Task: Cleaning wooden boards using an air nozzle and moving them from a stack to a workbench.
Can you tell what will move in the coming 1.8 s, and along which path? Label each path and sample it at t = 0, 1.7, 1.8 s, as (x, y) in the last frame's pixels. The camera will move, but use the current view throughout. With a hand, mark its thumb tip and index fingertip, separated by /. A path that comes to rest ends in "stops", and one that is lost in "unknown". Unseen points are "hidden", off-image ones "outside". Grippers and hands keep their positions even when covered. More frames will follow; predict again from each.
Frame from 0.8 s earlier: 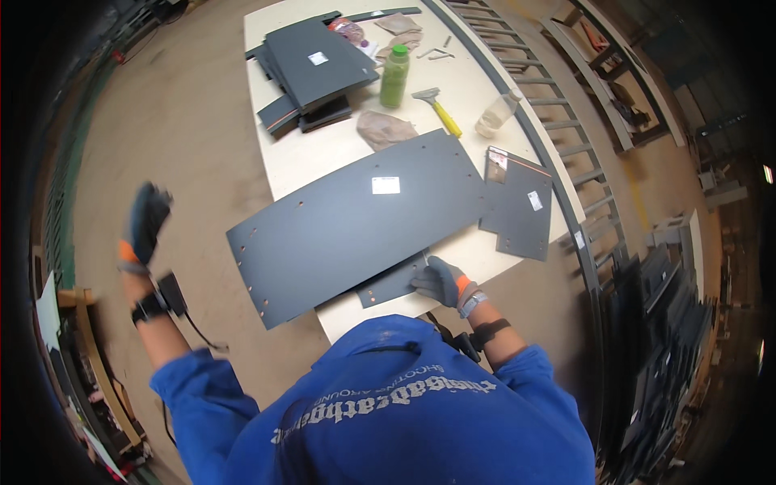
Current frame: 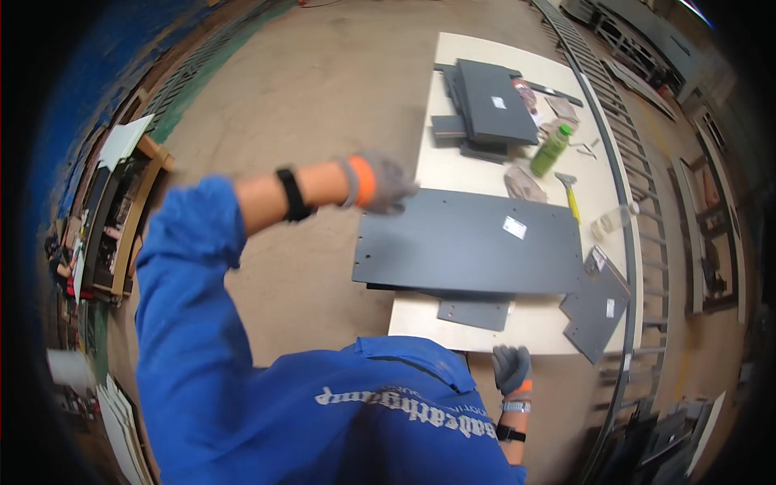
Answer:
beige cleaning rag: (524, 183) (563, 131) (566, 133)
left hand: (400, 199)/(400, 184) (548, 110)/(542, 106) (551, 106)/(542, 103)
right hand: (523, 346)/(510, 345) (535, 251)/(545, 238) (537, 248)/(547, 237)

